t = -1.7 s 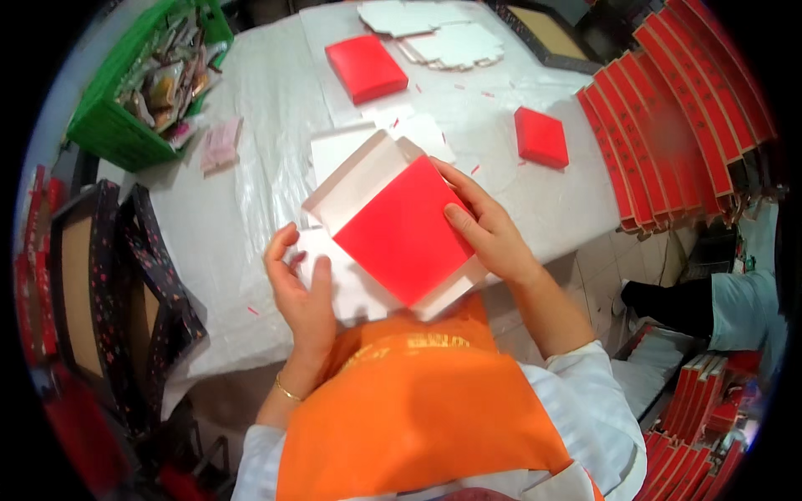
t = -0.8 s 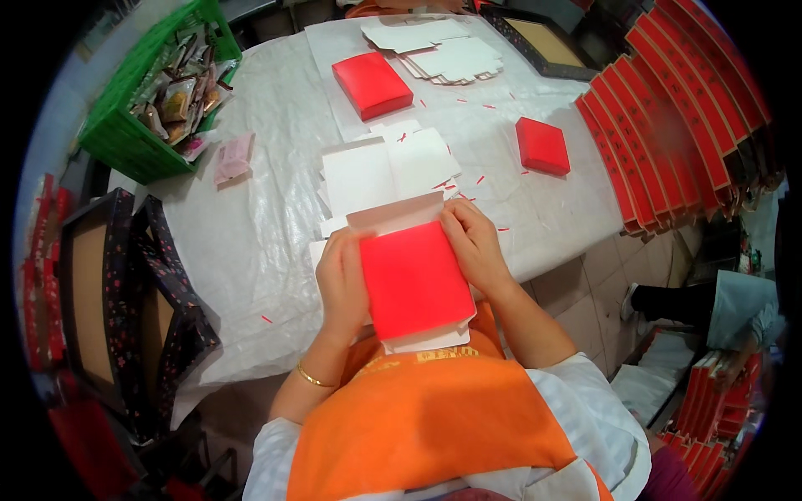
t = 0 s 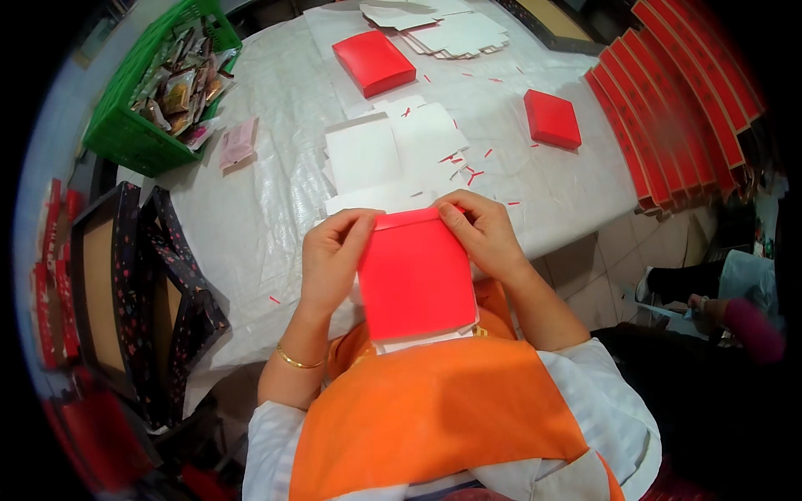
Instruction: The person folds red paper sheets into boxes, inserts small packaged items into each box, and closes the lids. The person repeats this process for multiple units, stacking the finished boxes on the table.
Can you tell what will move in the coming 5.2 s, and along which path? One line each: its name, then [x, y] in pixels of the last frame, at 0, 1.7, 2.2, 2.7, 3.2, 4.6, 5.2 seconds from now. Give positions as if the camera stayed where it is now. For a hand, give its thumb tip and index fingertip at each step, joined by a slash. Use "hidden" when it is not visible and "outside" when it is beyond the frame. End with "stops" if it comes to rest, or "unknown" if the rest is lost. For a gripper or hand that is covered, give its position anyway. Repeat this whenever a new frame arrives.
red paper box: [416, 276] [417, 293] [422, 289] [423, 294] [431, 289] [416, 278] [411, 291]
left hand: [366, 217]/[379, 217] [372, 234]/[398, 242] [368, 244]/[399, 246] [366, 249]/[395, 248] [395, 273]/[394, 239] [374, 251]/[375, 233] [394, 240]/[419, 219]
right hand: [442, 208]/[436, 213] [442, 244]/[414, 239] [450, 236]/[423, 238] [452, 232]/[426, 239] [446, 223]/[422, 242] [448, 259]/[435, 218] [448, 271]/[432, 226]

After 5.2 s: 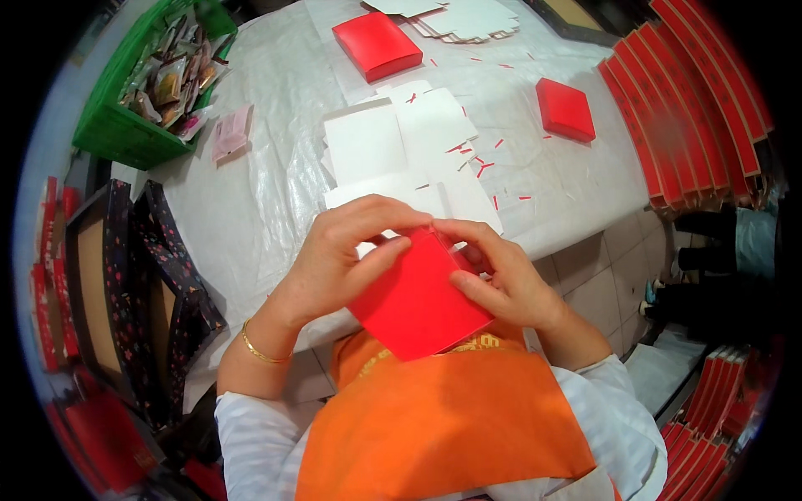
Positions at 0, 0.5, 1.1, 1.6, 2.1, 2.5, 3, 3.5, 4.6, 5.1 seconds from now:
red paper box: [417, 298] [417, 302] [413, 301] [429, 314] [431, 320] [431, 318] [442, 308] [465, 186] [416, 295] [410, 299]
left hand: [399, 242]/[426, 220] [403, 241]/[426, 222] [407, 242]/[417, 225] [406, 261]/[441, 223] [405, 284]/[455, 244] [400, 286]/[455, 252] [422, 298]/[445, 235] [353, 231]/[321, 186] [368, 298]/[373, 271] [337, 294]/[365, 292]
right hand: [457, 275]/[440, 226] [456, 281]/[441, 229] [459, 280]/[445, 226] [463, 271]/[445, 245] [466, 274]/[460, 249] [465, 272]/[465, 238] [462, 258]/[458, 219] [509, 171]/[486, 164] [463, 256]/[454, 263] [468, 266]/[453, 268]

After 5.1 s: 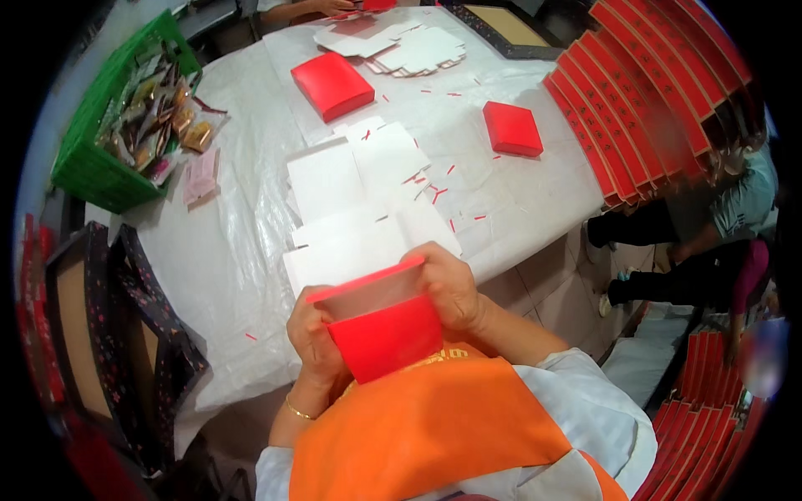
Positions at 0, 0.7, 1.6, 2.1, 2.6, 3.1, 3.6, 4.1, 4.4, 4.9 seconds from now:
red paper box: [380, 323] [308, 298] [303, 296] [349, 311] [379, 317] [374, 300] [377, 310] [379, 314] [384, 317] [389, 317]
pink snack packet: [202, 177] [202, 177] [227, 173] [269, 260] [337, 278] hidden hidden hidden hidden hidden
left hand: [313, 324]/[338, 322] [264, 313]/[269, 310] [266, 314]/[275, 316] [281, 300]/[297, 295] [309, 298]/[312, 272] [305, 289]/[304, 275] [304, 292]/[317, 291] [312, 290]/[321, 280] [322, 295]/[330, 285] [340, 314]/[348, 292]
right hand: [430, 286]/[416, 290] [291, 181]/[279, 168] [231, 185]/[218, 173] [303, 246]/[259, 232] [359, 281]/[335, 263] [411, 245]/[391, 237] [412, 257]/[401, 252] [412, 251]/[393, 251] [419, 257]/[399, 258] [424, 284]/[401, 276]

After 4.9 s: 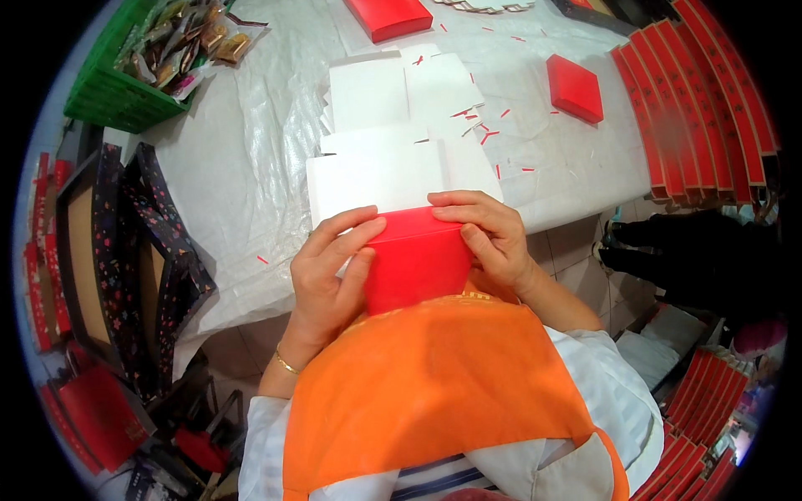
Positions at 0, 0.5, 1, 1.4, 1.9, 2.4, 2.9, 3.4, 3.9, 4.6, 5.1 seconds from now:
red paper box: [417, 257] [415, 252] [393, 222] [539, 104] [577, 72] [558, 25] stops
red and white box sheet: [372, 139] [372, 139] [372, 139] [372, 139] [372, 139] [372, 139] [372, 139] [370, 143] [375, 145] [387, 78] [389, 150]
stack of flat white box sheets: [356, 127] [356, 127] [356, 127] [356, 127] [356, 127] [356, 127] [356, 127] [356, 137] [355, 140] [375, 107] [369, 94]
left hand: [365, 247]/[378, 224] [384, 250]/[372, 212] [363, 209]/[354, 183] [353, 190]/[329, 150] [333, 221]/[314, 191] [335, 232]/[302, 204] [359, 234]/[322, 204] [365, 233]/[326, 202] [366, 233]/[327, 201] [347, 231]/[300, 195] [318, 214]/[325, 194]
right hand: [463, 229]/[440, 214] [444, 231]/[429, 219] [420, 222]/[443, 163] [562, 99]/[578, 91] [569, 116]/[581, 83] [488, 90]/[481, 71] [400, 78]/[386, 55] [389, 75]/[376, 60] [386, 76]/[380, 68] [494, 29]/[497, 34] [501, 133]/[507, 106]

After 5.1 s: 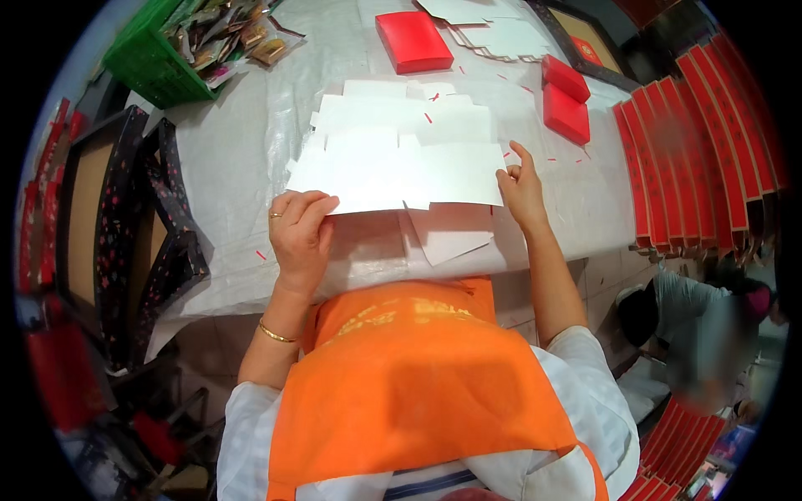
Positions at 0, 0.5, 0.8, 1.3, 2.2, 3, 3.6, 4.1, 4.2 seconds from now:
red and white box sheet: [399, 172] [414, 192] [420, 157] [353, 193] [377, 241] [379, 240] [370, 249] [376, 243] [377, 245]
left hand: [324, 220]/[335, 201] [384, 283]/[370, 237] [328, 251]/[300, 208] [345, 204]/[347, 188] [348, 285]/[340, 248] [360, 247]/[357, 218] [353, 252]/[355, 244] [362, 243]/[363, 231] [362, 245]/[365, 234]
right hand: [499, 173]/[508, 149] [502, 159]/[499, 142] [509, 138]/[511, 121] [411, 300]/[393, 263] [429, 193]/[414, 174] [404, 191]/[384, 195] [405, 243]/[394, 229] [404, 213]/[384, 208] [399, 210]/[381, 208]

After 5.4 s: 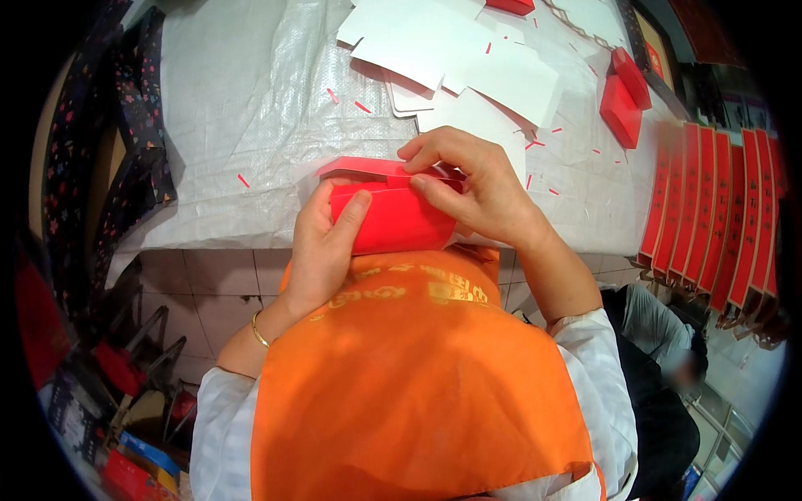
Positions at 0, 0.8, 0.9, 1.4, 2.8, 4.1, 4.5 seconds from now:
red and white box sheet: [391, 208] [391, 210] [391, 210] [395, 209] [394, 210] [443, 195] [447, 211]
left hand: [364, 192]/[370, 185] [346, 188]/[371, 190] [343, 186]/[370, 190] [346, 182]/[366, 199] [362, 193]/[383, 188] [378, 149]/[378, 142] [389, 130]/[367, 161]
right hand: [421, 179]/[417, 169] [419, 180]/[415, 172] [419, 181]/[414, 173] [426, 181]/[420, 178] [430, 190]/[405, 184] [507, 149]/[488, 141] [523, 157]/[507, 164]

